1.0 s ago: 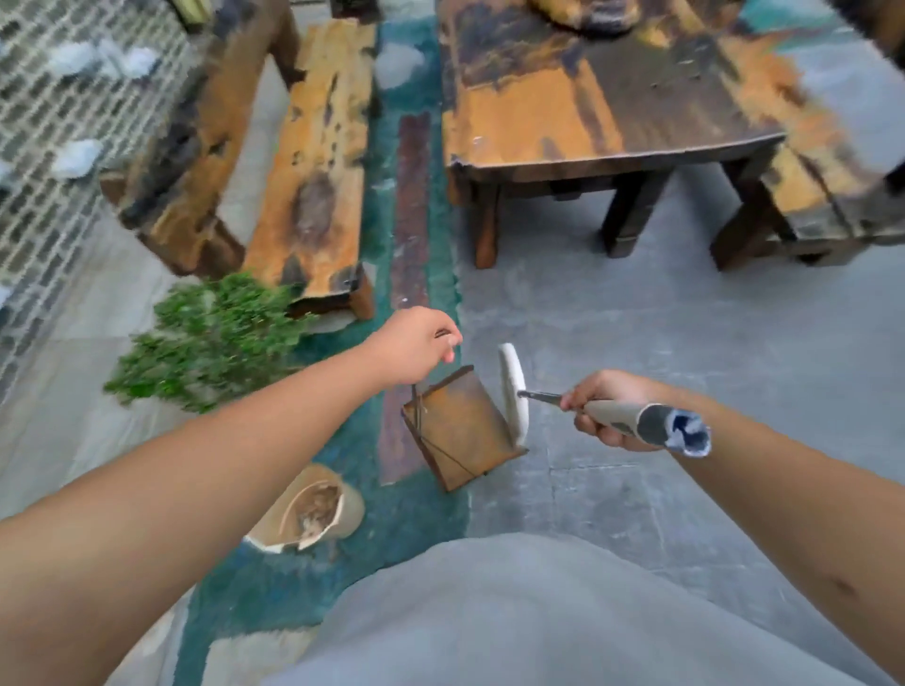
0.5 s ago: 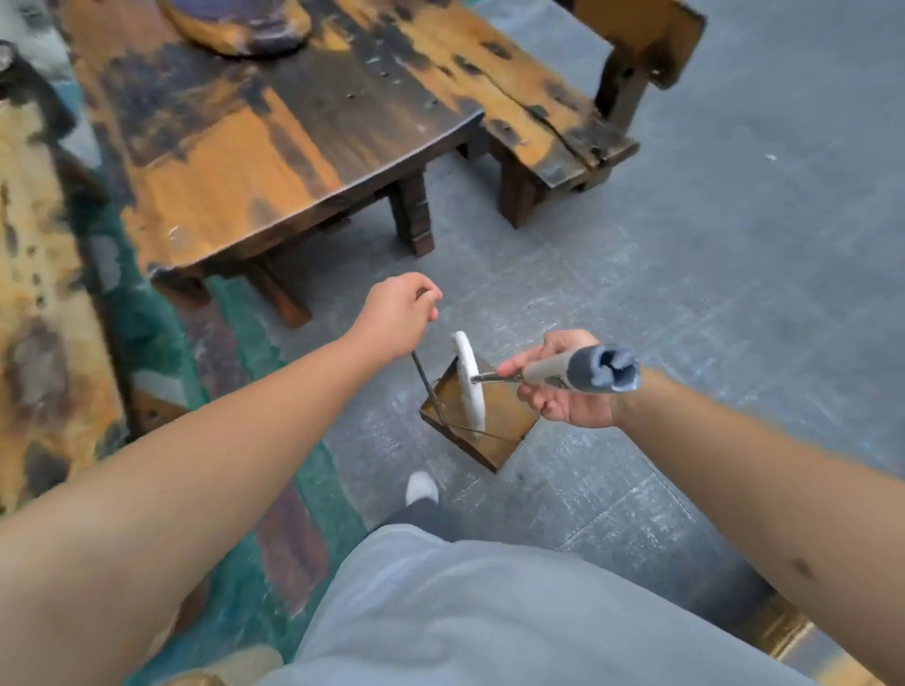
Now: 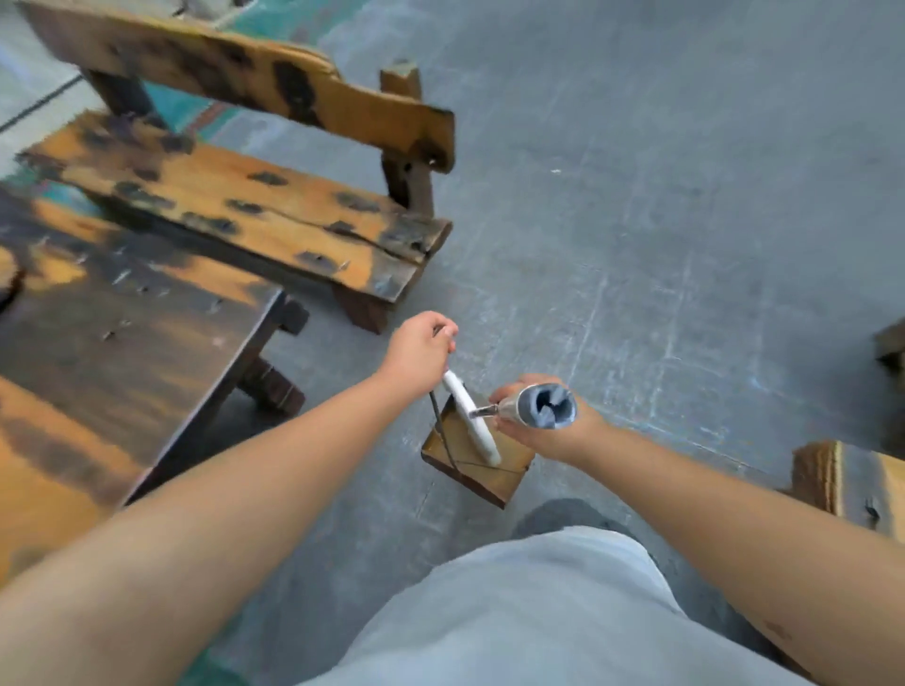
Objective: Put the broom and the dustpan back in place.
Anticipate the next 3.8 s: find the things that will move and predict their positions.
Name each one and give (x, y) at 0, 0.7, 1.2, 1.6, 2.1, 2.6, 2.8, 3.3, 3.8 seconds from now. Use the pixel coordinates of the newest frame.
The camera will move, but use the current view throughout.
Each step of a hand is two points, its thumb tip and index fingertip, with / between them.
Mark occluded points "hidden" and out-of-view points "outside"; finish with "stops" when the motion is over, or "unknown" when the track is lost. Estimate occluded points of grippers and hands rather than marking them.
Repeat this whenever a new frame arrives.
white broom with grey-tipped handle: (492, 410) (543, 142) (531, 48) (499, 15) (425, 2) (379, 50) (374, 65) (378, 91) (376, 90)
rusty brown long-handled dustpan: (464, 453) (510, 232) (503, 143) (484, 89) (419, 70) (374, 111) (373, 125) (402, 126) (402, 126)
left hand: (446, 325)/(455, 336) (500, 102)/(506, 112) (493, 28)/(496, 34) outside (395, 19)/(398, 22) (365, 71)/(366, 75) (353, 90)/(356, 94) (352, 40)/(354, 49) (379, 64)/(372, 77)
right hand: (495, 421)/(499, 408) (547, 142)/(554, 147) (539, 42)/(540, 51) (504, 18)/(505, 12) (436, 7)/(428, 11) (391, 49)/(384, 55) (385, 63)/(379, 68) (380, 86)/(376, 91) (382, 108)/(375, 114)

